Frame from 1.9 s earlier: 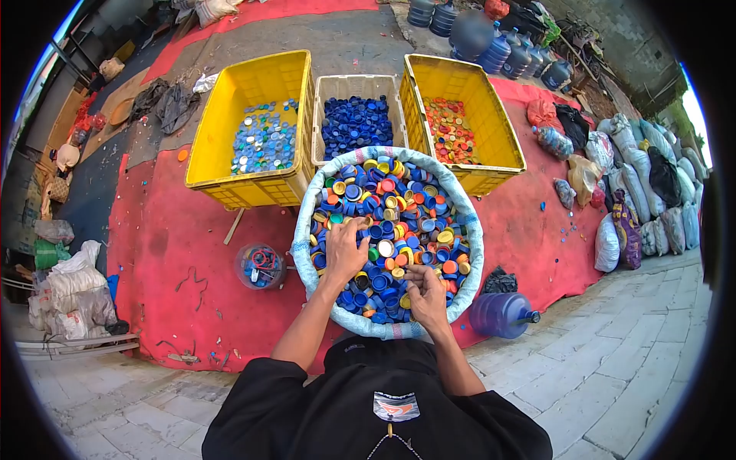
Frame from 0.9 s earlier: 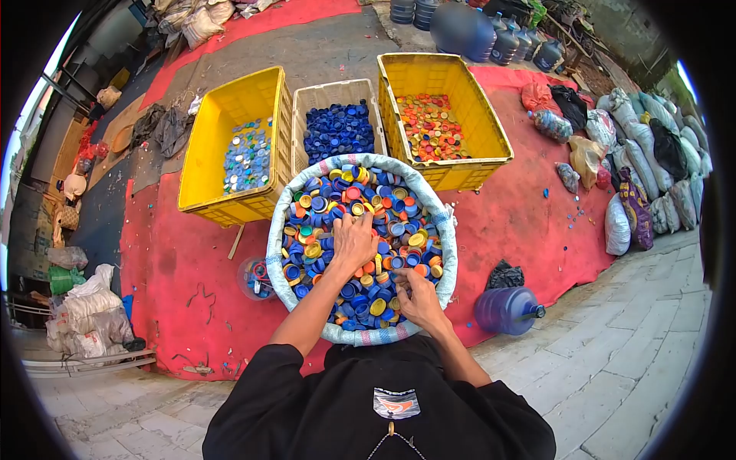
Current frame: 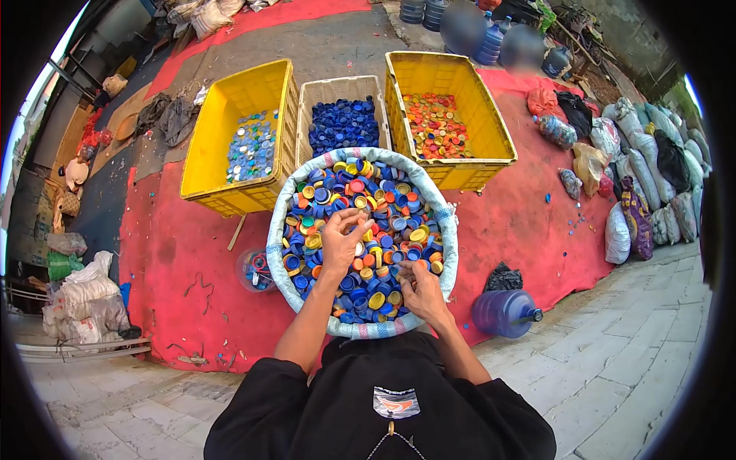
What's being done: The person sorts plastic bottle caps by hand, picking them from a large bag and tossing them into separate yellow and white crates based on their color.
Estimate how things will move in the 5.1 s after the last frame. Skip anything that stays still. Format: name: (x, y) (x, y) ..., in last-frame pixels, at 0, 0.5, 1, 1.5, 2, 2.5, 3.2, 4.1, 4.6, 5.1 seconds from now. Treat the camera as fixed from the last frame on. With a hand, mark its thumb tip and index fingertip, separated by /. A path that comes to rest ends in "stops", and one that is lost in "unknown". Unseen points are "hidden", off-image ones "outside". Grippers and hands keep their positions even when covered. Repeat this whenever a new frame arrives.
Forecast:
orange bottle caps: (361, 219) (304, 280) (315, 272) (327, 264) (339, 256) (349, 277) (377, 269) hidden hidden hidden
orange bottle caps: hidden hidden (367, 255) (437, 274) (426, 271) (417, 268) (432, 269) hidden hidden hidden
left hand: (369, 220)/(361, 212) (293, 262)/(299, 262) (332, 267)/(327, 264) (371, 265)/(370, 241) (336, 244)/(350, 240) (342, 262)/(356, 259) (374, 273)/(385, 256) (381, 147)/(388, 149) (318, 247)/(319, 237) (314, 264)/(309, 256)
right hand: (405, 281)/(403, 265) (357, 270)/(359, 250) (365, 256)/(373, 234) (445, 265)/(438, 255) (422, 272)/(433, 259) (417, 272)/(421, 256) (442, 263)/(437, 256) (476, 171)/(476, 167) (412, 209)/(412, 194) (401, 208)/(402, 192)

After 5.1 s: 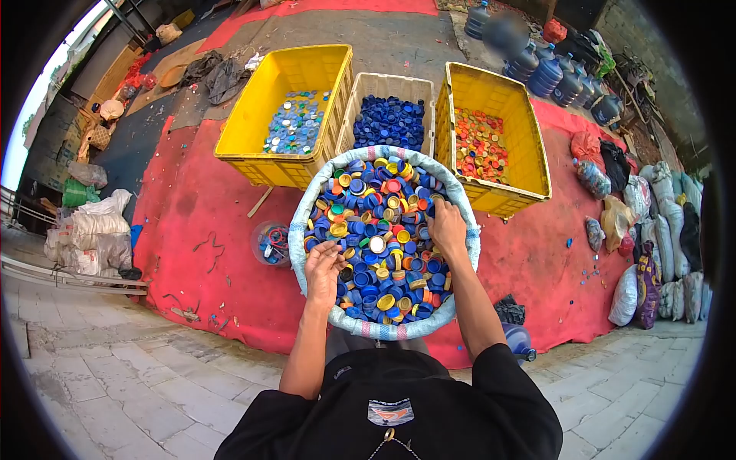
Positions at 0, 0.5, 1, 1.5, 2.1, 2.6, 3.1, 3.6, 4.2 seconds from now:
dark blue bottle caps: hidden hidden (346, 261) (315, 276) hidden hidden (330, 281) (349, 262) hidden
dark blue bottle caps: hidden (435, 225) (428, 271) (413, 271) (397, 270) (387, 284) (381, 283) (387, 266) hidden
left hand: (335, 252)/(332, 243) (358, 287)/(362, 259) (349, 263)/(350, 253) (311, 267)/(319, 261) (337, 287)/(330, 274) (345, 297)/(339, 280) (343, 284)/(340, 279) (343, 266)/(356, 244) (346, 117)/(356, 124)
right hand: (432, 218)/(437, 203) (434, 228)/(432, 219) (435, 264)/(429, 254) (369, 278)/(375, 260) (400, 268)/(398, 257) (394, 287)/(387, 271) (391, 290)/(382, 269) (388, 281)/(388, 249) (413, 141)/(417, 129)

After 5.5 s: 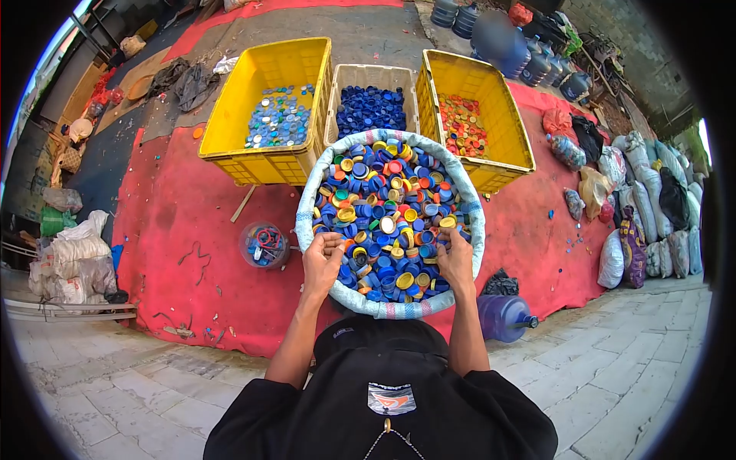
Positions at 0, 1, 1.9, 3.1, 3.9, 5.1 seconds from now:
light blue bottle caps: hidden hidden (358, 262) hidden (431, 217) (373, 268)
left hand: (343, 245)/(339, 238) (401, 250)/(405, 248) (361, 239)/(366, 237) (427, 198)/(419, 184) (429, 214)/(427, 209) (377, 254)/(385, 249)
right hand: (441, 246)/(442, 231) (421, 251)/(425, 233) (431, 233)/(438, 218) (471, 252)/(455, 247) (444, 253)/(445, 241) (432, 233)/(436, 225)

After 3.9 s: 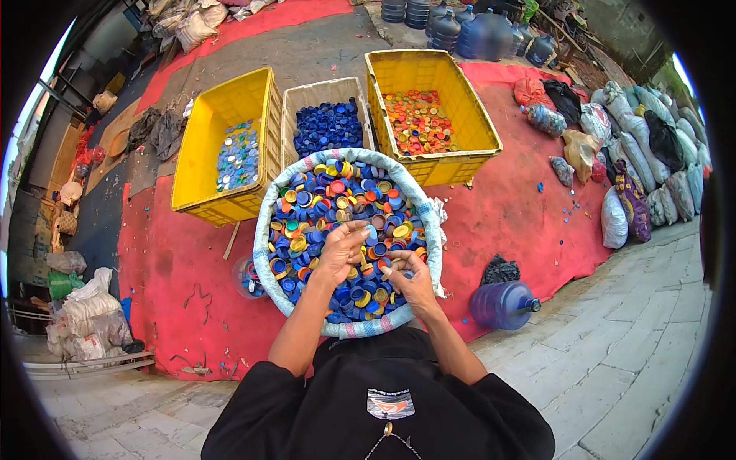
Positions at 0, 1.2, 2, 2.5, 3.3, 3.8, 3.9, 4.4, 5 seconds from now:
light blue bottle caps: (369, 233) (322, 294) (322, 290) (333, 289) (294, 277) (221, 201) (205, 171) hidden hidden
light blue bottle caps: hidden hidden hidden hidden (349, 237) (239, 200) (215, 168) hidden hidden
left hand: (365, 232)/(365, 226) (322, 280)/(331, 273) (318, 274)/(325, 273) (330, 275)/(337, 273) (302, 291)/(293, 261) (222, 207)/(224, 195) (202, 184)/(206, 178) (248, 252)/(242, 243) (270, 261)/(263, 242)
right hand: (385, 269)/(389, 255) (374, 250)/(378, 240) (392, 208)/(397, 189) (393, 210)/(391, 189) (362, 254)/(341, 224) (247, 213)/(232, 195) (224, 181)/(225, 167) (304, 303)/(292, 282) (336, 299)/(326, 281)

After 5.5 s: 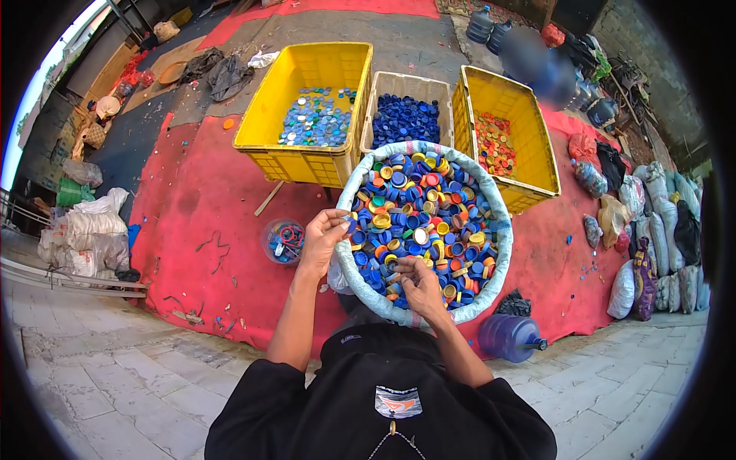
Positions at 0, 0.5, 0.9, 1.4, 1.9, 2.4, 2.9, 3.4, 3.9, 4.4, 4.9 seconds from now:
dark blue bottle caps: (350, 223) (319, 269) hidden hidden hidden (332, 262) (333, 264) (376, 245) (399, 235) hidden hidden
dark blue bottle caps: hidden hidden hidden (444, 267) (434, 271) (433, 259) (432, 246) (431, 233) (432, 257) hidden hidden
left hand: (347, 224)/(347, 215) (325, 245)/(321, 247) (349, 252)/(336, 244) (364, 243)/(364, 225) (357, 238)/(363, 229) (332, 252)/(336, 247) (337, 278)/(334, 246) (378, 260)/(378, 227) (399, 245)/(406, 224) (373, 150)/(380, 148) (363, 234)/(357, 227)
right hand: (405, 278)/(400, 262) (364, 226)/(373, 211) (365, 221)/(373, 207) (456, 240)/(445, 232) (440, 244)/(429, 244) (373, 226)/(372, 213) (373, 210)/(378, 206) (439, 238)/(428, 214) (433, 271)/(427, 241) (460, 184)/(462, 176) (436, 265)/(440, 252)

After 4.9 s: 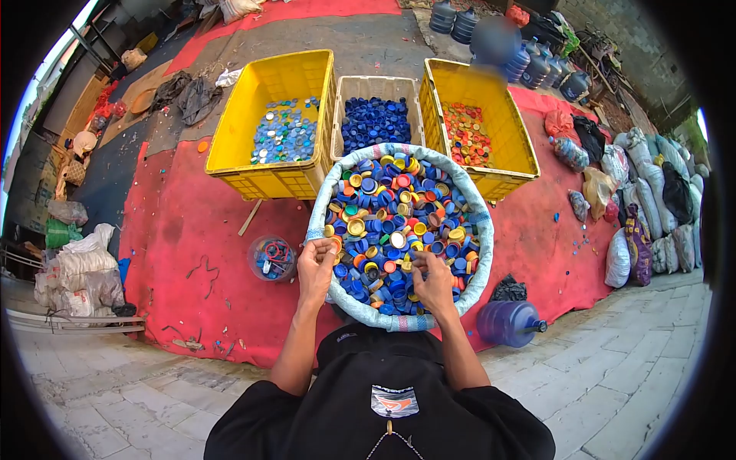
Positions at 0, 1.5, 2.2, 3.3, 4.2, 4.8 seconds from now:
orange bottle caps: hidden (412, 290) (401, 298) hidden (427, 266) (437, 265)
yellow and orange bottle caps: hidden hidden (336, 226) hidden hidden (395, 270)
left hand: (336, 247)/(330, 240) (332, 253)/(332, 229) (338, 232)/(339, 223) (315, 252)/(314, 251) (381, 307)/(375, 305) (395, 255)/(410, 255)
right hand: (415, 268)/(418, 254) (428, 277)/(407, 263) (404, 287)/(389, 275) (352, 267)/(359, 248) (439, 260)/(424, 248) (433, 281)/(433, 247)

